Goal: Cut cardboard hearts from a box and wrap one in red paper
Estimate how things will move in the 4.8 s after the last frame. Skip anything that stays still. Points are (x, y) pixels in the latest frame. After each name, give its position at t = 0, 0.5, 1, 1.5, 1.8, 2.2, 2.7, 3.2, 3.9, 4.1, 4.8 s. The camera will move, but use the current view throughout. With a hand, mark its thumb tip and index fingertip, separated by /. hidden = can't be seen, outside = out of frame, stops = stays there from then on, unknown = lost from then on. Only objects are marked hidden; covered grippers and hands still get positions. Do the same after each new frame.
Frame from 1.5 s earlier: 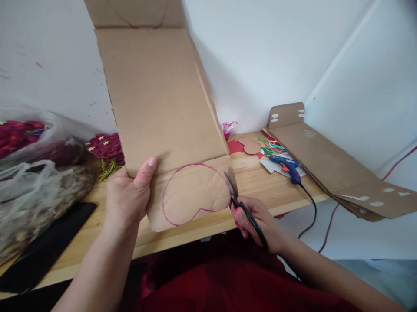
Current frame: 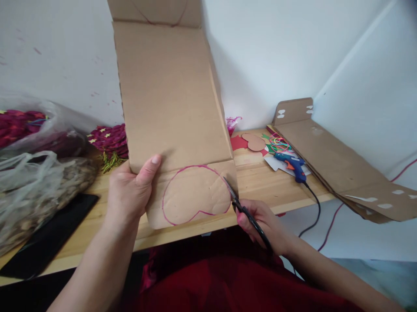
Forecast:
large flattened cardboard box sheet: (172, 100) (174, 102) (187, 117) (187, 110) (188, 112) (194, 117) (197, 116) (195, 78) (197, 90) (197, 92) (201, 97)
black scissors: (244, 211) (243, 210) (243, 214) (243, 215) (243, 215) (242, 217) (238, 209) (230, 196) (226, 183) stops
cardboard heart cutout with pink outline: (195, 192) (195, 193) (198, 204) (197, 204) (196, 204) (194, 210) (190, 205) (184, 192) (185, 177) (182, 179) (183, 182)
left hand: (160, 155)/(155, 158) (160, 155)/(156, 157) (171, 167)/(167, 164) (168, 163)/(164, 163) (168, 163)/(164, 162) (173, 167)/(169, 164) (171, 159)/(169, 158) (163, 148)/(165, 147) (168, 135)/(169, 137) (166, 136)/(167, 138) (171, 138)/(173, 138)
right hand: (235, 216)/(247, 227) (232, 218)/(246, 226) (231, 221)/(238, 229) (233, 221)/(244, 232) (234, 223)/(245, 232) (233, 229)/(246, 234) (227, 220)/(246, 224) (218, 208)/(238, 206) (213, 191)/(234, 195) (212, 193)/(233, 195) (210, 194)/(233, 197)

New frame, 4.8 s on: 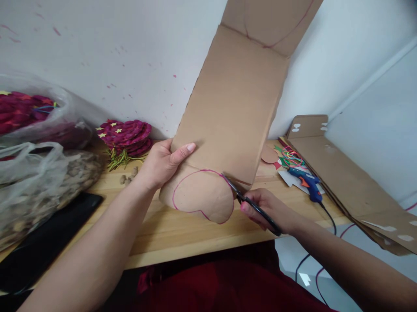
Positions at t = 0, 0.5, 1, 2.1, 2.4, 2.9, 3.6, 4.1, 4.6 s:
large flattened cardboard box sheet: (235, 106) (235, 105) (232, 106) (229, 113) (250, 110) (244, 127) (245, 130) (247, 139) (250, 148)
black scissors: (248, 201) (245, 202) (247, 202) (243, 205) (246, 209) (247, 210) (249, 211) (249, 214) (248, 220)
cardboard heart cutout with pink outline: (203, 193) (203, 193) (201, 191) (202, 198) (206, 207) (207, 209) (206, 212) (203, 217) (202, 222)
left hand: (197, 145)/(194, 143) (197, 145)/(194, 145) (197, 147)/(193, 146) (202, 151)/(201, 147) (201, 151)/(201, 148) (204, 152)/(203, 152) (205, 153)/(205, 150) (204, 155)/(208, 154) (208, 158)/(210, 155)
right hand: (234, 211)/(255, 215) (232, 209)/(251, 214) (236, 209)/(241, 217) (229, 212)/(238, 213) (236, 216)/(215, 192) (237, 217)/(216, 191) (242, 220)/(235, 227) (240, 229)/(223, 204) (241, 235)/(222, 210)

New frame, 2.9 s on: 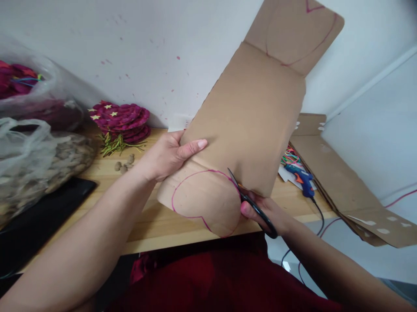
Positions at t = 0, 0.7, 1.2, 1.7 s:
large flattened cardboard box sheet: (251, 117) (253, 120) (255, 129) (257, 139)
black scissors: (248, 200) (249, 202) (249, 205) (249, 211)
cardboard heart cutout with pink outline: (207, 198) (207, 201) (204, 206) (203, 211)
right hand: (239, 206)/(217, 182) (244, 210)/(233, 217) (240, 219)/(223, 195) (241, 224)/(222, 200)

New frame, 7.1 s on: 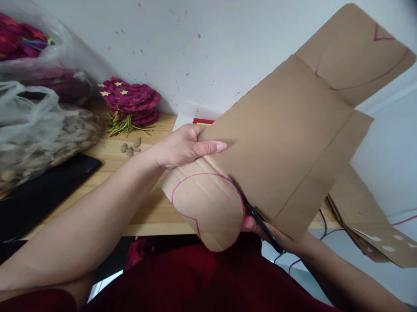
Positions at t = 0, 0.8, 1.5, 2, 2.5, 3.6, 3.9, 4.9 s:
large flattened cardboard box sheet: (287, 137) (295, 145) (300, 140) outside outside outside outside outside
black scissors: (254, 212) (257, 216) (264, 215) (267, 214) (261, 224) (260, 210) (253, 205) (243, 190)
cardboard heart cutout with pink outline: (210, 207) (211, 212) (213, 211) (247, 166) (265, 141) (268, 144) (263, 127) (263, 126)
left hand: (230, 146)/(231, 143) (235, 157)/(229, 148) (233, 152)/(232, 147) (208, 112)/(207, 107) (214, 123)/(207, 134) (230, 142)/(221, 145) (225, 136)/(218, 137) (227, 144)/(218, 158)
right hand: (242, 229)/(229, 210) (247, 233)/(223, 196) unknown

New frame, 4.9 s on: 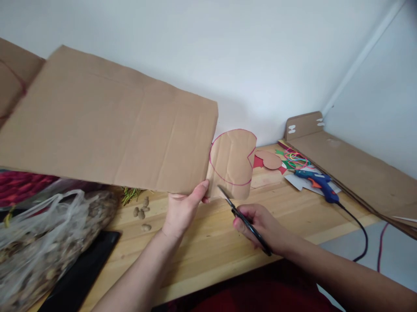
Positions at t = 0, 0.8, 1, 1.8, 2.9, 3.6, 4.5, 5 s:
large flattened cardboard box sheet: (101, 126) (101, 149) (108, 152) (126, 156) (98, 143) (140, 159) (138, 171) hidden
black scissors: (242, 218) (238, 204) (240, 205) (240, 204) (236, 205) (238, 203) (236, 203) (233, 202)
cardboard heart cutout with pink outline: (233, 158) (235, 157) (236, 157) (237, 163) (238, 160) (243, 161) (245, 163) (242, 180)
left hand: (210, 183)/(207, 197) (217, 187)/(215, 205) (217, 187)/(216, 202) (219, 188)/(217, 198) (217, 186)/(212, 214) (218, 188)/(219, 218) (225, 191)/(231, 219) unknown
right hand: (227, 224)/(243, 230) (219, 204)/(232, 218) (221, 204)/(233, 218) (219, 198)/(231, 217) (215, 212)/(224, 217) (220, 210)/(232, 219) (223, 202)/(226, 220) (223, 196)/(222, 217)

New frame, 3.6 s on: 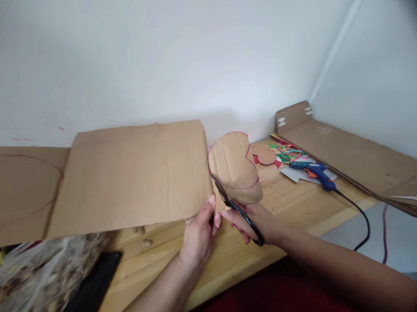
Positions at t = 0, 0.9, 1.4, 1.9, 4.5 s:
large flattened cardboard box sheet: (127, 178) (125, 190) hidden hidden hidden
black scissors: (235, 206) (232, 207) (230, 205) (248, 226) outside
cardboard heart cutout with pink outline: (234, 163) (235, 165) (235, 183) (234, 194) (234, 194)
left hand: (212, 195)/(217, 225) (219, 197)/(228, 225) unknown
right hand: (216, 217)/(230, 223) (218, 209)/(224, 225) (218, 202)/(221, 223) (241, 223)/(250, 247) (389, 125)/(402, 138)

